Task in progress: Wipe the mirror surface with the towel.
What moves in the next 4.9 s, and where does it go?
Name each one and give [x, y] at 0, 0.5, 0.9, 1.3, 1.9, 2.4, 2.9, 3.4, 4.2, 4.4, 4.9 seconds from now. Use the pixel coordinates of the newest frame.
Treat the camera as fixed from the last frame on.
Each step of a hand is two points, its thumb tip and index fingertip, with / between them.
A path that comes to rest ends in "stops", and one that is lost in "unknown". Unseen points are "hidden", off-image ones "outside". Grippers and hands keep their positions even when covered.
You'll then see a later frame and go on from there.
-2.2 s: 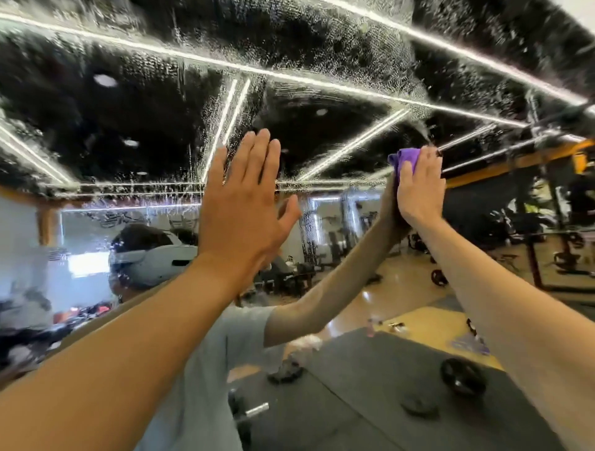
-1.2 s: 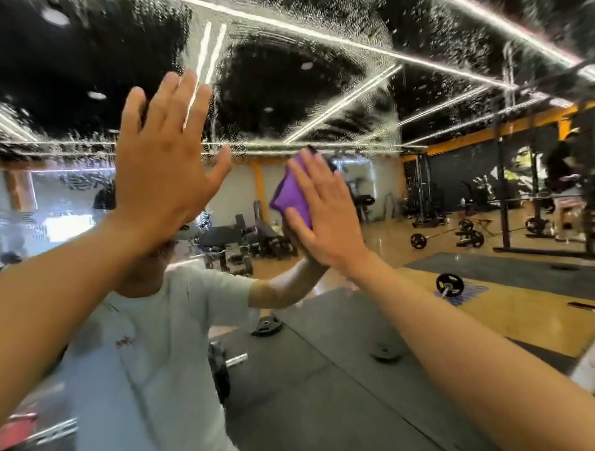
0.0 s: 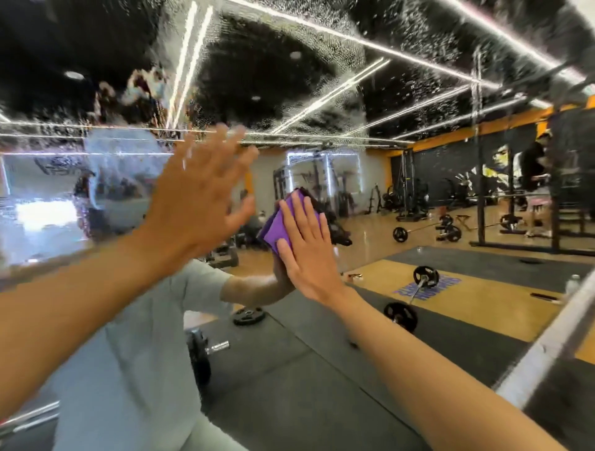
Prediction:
purple microfiber towel: [290, 226] [366, 217] [301, 242] [363, 266] [346, 298] [339, 335] [358, 377] [380, 447] [394, 418] [374, 358] [414, 422]
left hand: [248, 193]/[244, 146] [273, 258]/[278, 212] [275, 259]/[279, 213] [276, 260]/[284, 215] [291, 350]/[302, 303] [289, 348]/[301, 302] [308, 390]/[322, 349] [321, 414]/[342, 373] [325, 427]/[345, 389] [327, 423]/[344, 383] [329, 421]/[348, 384]
right hand: [281, 236]/[287, 201] [364, 215]/[381, 198] [296, 253]/[300, 217] [358, 269]/[375, 251] [340, 304]/[357, 282] [332, 340]/[351, 320] [351, 380]/[372, 366] [377, 444]/[396, 443] [395, 411]/[409, 408] [370, 356]/[382, 335] [415, 416]/[426, 415]

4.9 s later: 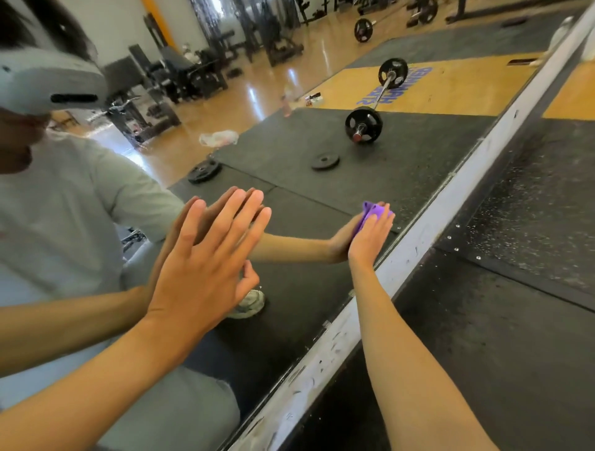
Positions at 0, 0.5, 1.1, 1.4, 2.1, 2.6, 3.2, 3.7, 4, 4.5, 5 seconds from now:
purple microfiber towel: [373, 219] [370, 234] [357, 169] [336, 132] [365, 142] [378, 210] [380, 240] [319, 106] outside outside hidden
left hand: [244, 251]/[260, 198] [244, 252]/[261, 199] [247, 253]/[257, 197] [240, 255]/[254, 198] [216, 146]/[209, 58] [227, 151]/[217, 62] [270, 211]/[282, 154] [261, 214]/[273, 155] [207, 30]/outside outside unknown
right hand: [374, 213]/[387, 208] [371, 231]/[386, 230] [355, 166]/[375, 151] [326, 130]/[348, 102] [361, 136]/[382, 119] [379, 204]/[393, 199] [382, 234]/[381, 236] [329, 99]/[349, 59] outside outside unknown

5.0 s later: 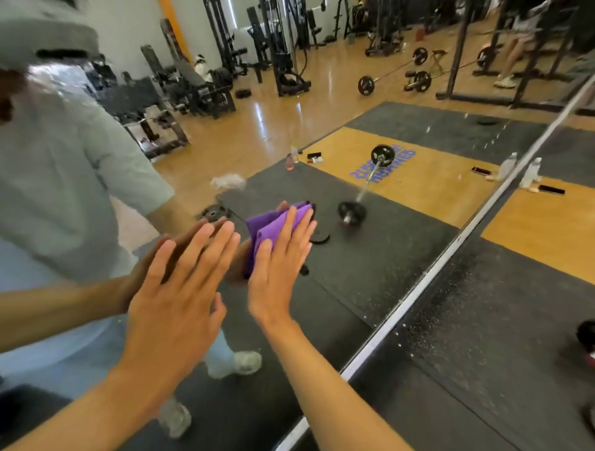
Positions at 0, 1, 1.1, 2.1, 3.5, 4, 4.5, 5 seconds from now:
purple microfiber towel: [277, 232] [347, 213] [342, 248] outside hidden hidden hidden hidden
left hand: [210, 285]/[226, 227] [205, 286]/[217, 235] [206, 287]/[218, 236] outside unknown
right hand: [268, 238]/[295, 209] [345, 215]/[359, 212] [341, 241]/[341, 241] outside unknown

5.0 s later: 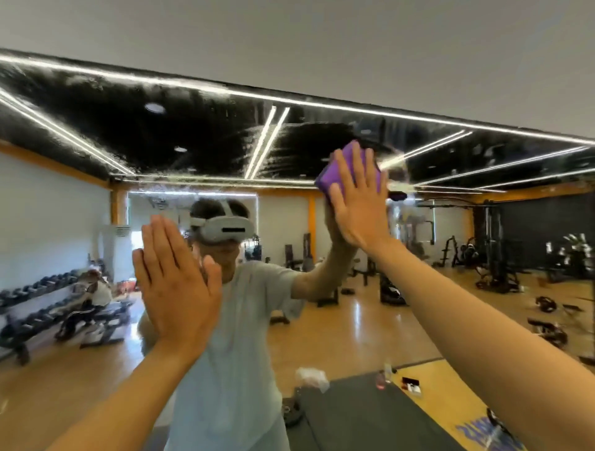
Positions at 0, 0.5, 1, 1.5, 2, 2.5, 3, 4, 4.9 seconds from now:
purple microfiber towel: [349, 172] [400, 150] [460, 151] [388, 139] [483, 163] [475, 149] [481, 144] [416, 193] [413, 236]
left hand: [200, 258]/[159, 224] [365, 204]/[358, 165] [373, 199]/[361, 162] [374, 199]/[359, 161] [379, 200]/[362, 162] [379, 199]/[364, 161] [376, 201]/[363, 162] stops
right hand: [335, 182]/[345, 150] [390, 162]/[392, 130] [449, 152]/[464, 128] [377, 152]/[380, 121] [484, 167]/[490, 145] [466, 153]/[473, 128] [474, 150]/[481, 126] [402, 208]/[405, 176] [401, 253]/[399, 220]

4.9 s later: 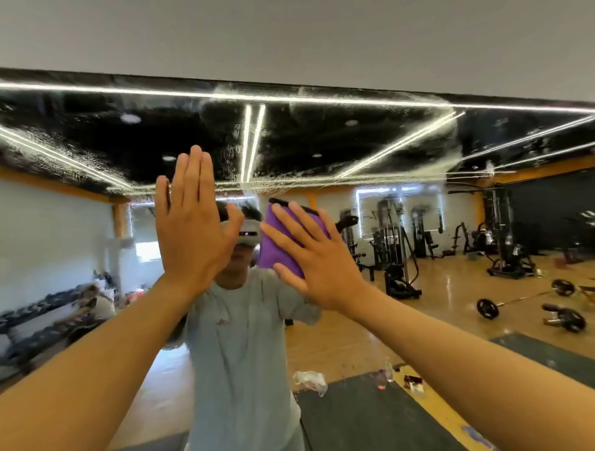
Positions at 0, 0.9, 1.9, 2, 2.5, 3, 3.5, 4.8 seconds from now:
purple microfiber towel: [291, 240] [295, 274] [298, 341] [324, 334] [438, 296] [293, 378] [431, 351] [415, 426]
left hand: [227, 201]/[197, 152] [267, 246]/[238, 198] [266, 280]/[255, 239] [269, 280]/[255, 238] [273, 282]/[256, 238] [271, 283]/[257, 238] [271, 370]/[261, 326] outside/[299, 399]
right hand: [277, 262]/[271, 221] [283, 294]/[281, 255] [282, 363]/[276, 325] [312, 350]/[307, 314] [429, 302]/[447, 282] [277, 403]/[277, 361] [417, 358]/[438, 333] [401, 426]/[429, 412]

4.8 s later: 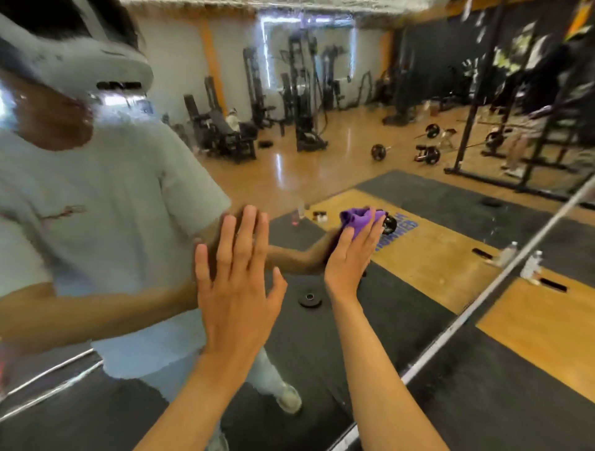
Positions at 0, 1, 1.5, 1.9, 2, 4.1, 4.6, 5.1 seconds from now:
purple microfiber towel: [361, 224] [311, 254] [394, 245] [383, 259] [380, 262] [365, 304] [354, 316] [343, 326]
left hand: [270, 263]/[255, 214] [277, 286]/[259, 231] [285, 308]/[278, 243] [287, 308]/[279, 244] [286, 307]/[281, 243] [303, 321]/[336, 277] [304, 331]/[333, 278] [306, 319]/[330, 292]
right hand: [351, 226]/[371, 212] [294, 264]/[324, 240] [390, 248]/[398, 245] unknown

